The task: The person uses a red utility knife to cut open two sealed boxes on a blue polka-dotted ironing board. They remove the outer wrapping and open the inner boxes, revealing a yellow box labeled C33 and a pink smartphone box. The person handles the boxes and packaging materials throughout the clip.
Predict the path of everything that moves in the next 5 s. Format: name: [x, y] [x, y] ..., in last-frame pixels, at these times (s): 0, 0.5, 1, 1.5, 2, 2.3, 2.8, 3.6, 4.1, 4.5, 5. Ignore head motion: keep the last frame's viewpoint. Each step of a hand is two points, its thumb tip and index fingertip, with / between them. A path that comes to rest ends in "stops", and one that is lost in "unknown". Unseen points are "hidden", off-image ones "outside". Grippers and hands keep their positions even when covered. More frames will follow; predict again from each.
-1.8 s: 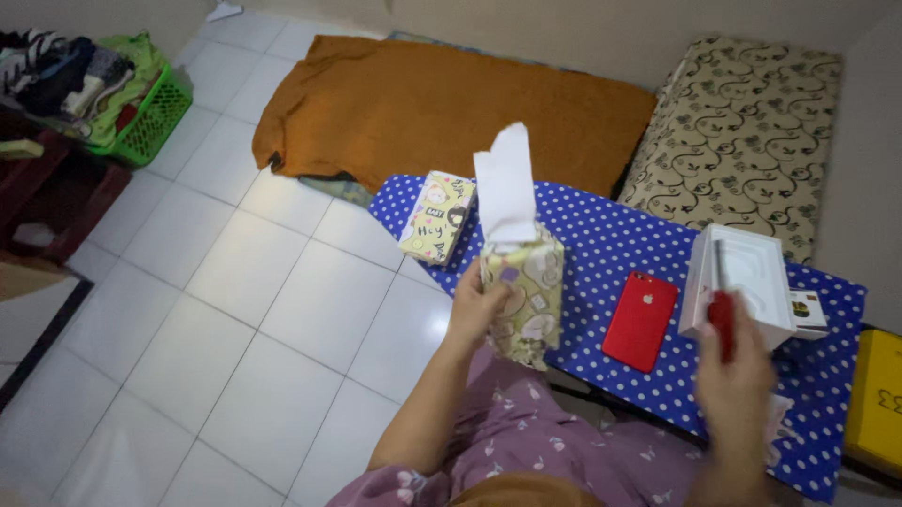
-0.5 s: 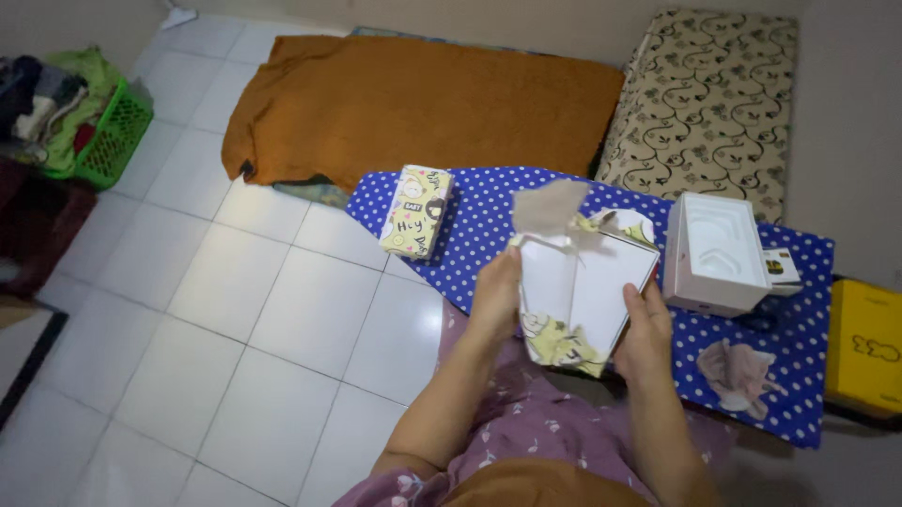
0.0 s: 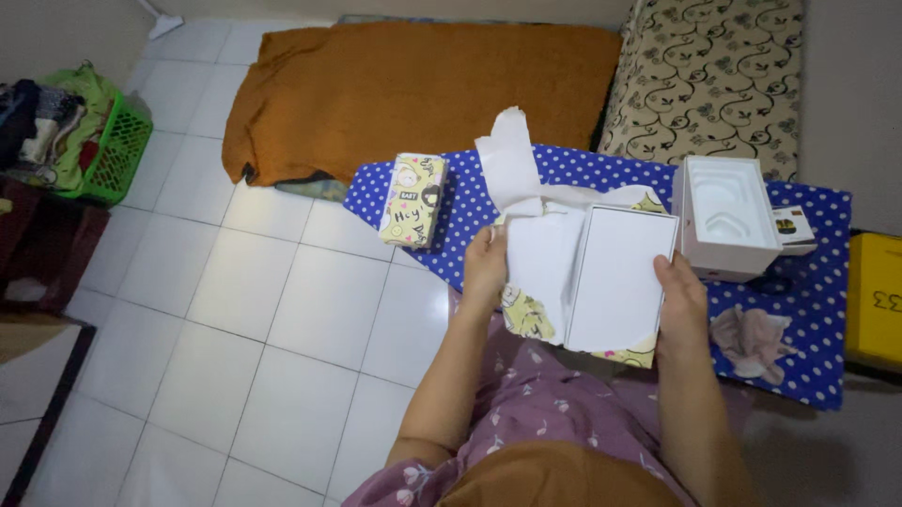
pink and white smartphone box: [620, 279] [567, 247] [562, 265] [530, 286] [521, 242] [515, 235] [518, 234] [499, 215] [468, 212] [446, 207] [500, 208]
yellow cartoon wrapping paper: [543, 275] [541, 216] [579, 237] [563, 259] [568, 285] [571, 282] [577, 279] [573, 277] [566, 275] [602, 297] [697, 359]
left hand: [503, 230]/[508, 230] [583, 291]/[533, 214] [541, 334]/[558, 232] [475, 323]/[551, 248] [463, 242]/[526, 178] [460, 219]/[513, 171] [505, 197]/[497, 176] [458, 194]/[454, 167] [395, 189]/[412, 166] [362, 193]/[392, 168] [402, 178]/[454, 141]
right hand: [657, 266]/[649, 245] [576, 300]/[604, 262] [581, 295]/[571, 261] [570, 310]/[558, 251] [538, 347]/[538, 324] [550, 351]/[540, 332] [602, 335]/[606, 330] [587, 345]/[586, 341] [615, 353]/[608, 345] [698, 338]/[699, 331] [781, 330]/[771, 289]

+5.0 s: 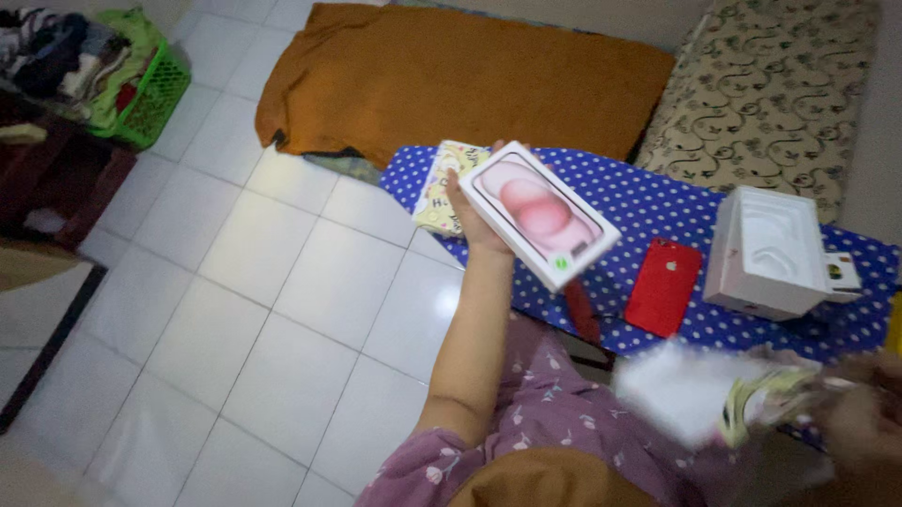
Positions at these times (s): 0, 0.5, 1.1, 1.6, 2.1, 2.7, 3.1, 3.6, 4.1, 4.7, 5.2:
pink and white smartphone box: [538, 214] [632, 233] [599, 201] [635, 223] [558, 250] [542, 239] [569, 214] [561, 215] [569, 233] [591, 217] [589, 209]
yellow cartoon wrapping paper: [719, 394] [610, 392] hidden hidden hidden hidden hidden hidden hidden hidden hidden
left hand: [445, 170]/[502, 140] [527, 178]/[608, 135] [592, 223]/[607, 200] [622, 252]/[612, 222] [518, 267]/[500, 234] [532, 276]/[513, 252] [561, 271]/[535, 239] [554, 268]/[530, 241] [551, 236]/[547, 210] [585, 253]/[565, 195] [582, 257]/[561, 200]
right hand: [814, 379]/[809, 336] [651, 294]/[695, 250] unknown

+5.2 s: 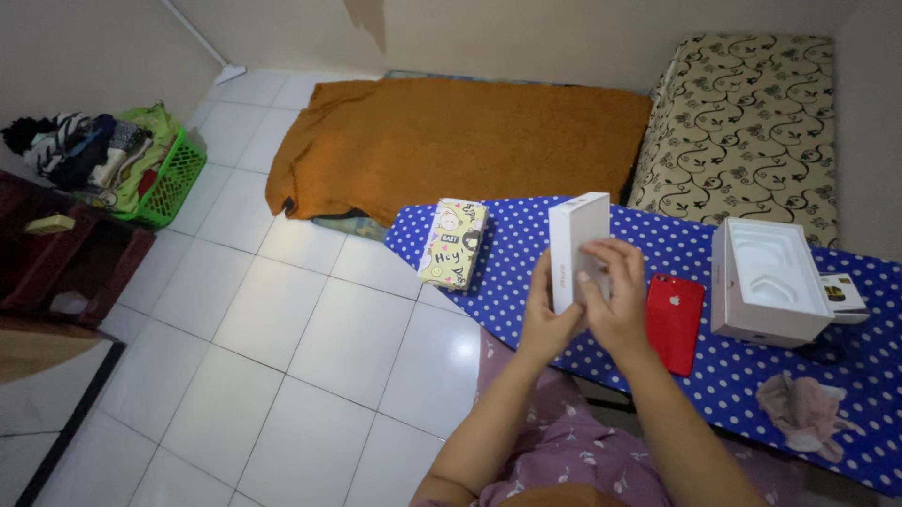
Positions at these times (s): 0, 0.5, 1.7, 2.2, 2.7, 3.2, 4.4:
pink and white smartphone box: [579, 255] [570, 273] [573, 309] [571, 307] [578, 291] [570, 287] [896, 374]
left hand: [580, 301]/[552, 248] [548, 292]/[545, 256] [545, 306]/[572, 279] [553, 310]/[574, 288] [555, 297]/[579, 273] [538, 272]/[576, 260] [875, 392]/[864, 330]
right hand: [589, 280]/[613, 245] [575, 295]/[592, 251] [556, 315]/[590, 261] [556, 314]/[587, 261] [572, 299]/[609, 249] [559, 304]/[587, 248] outside

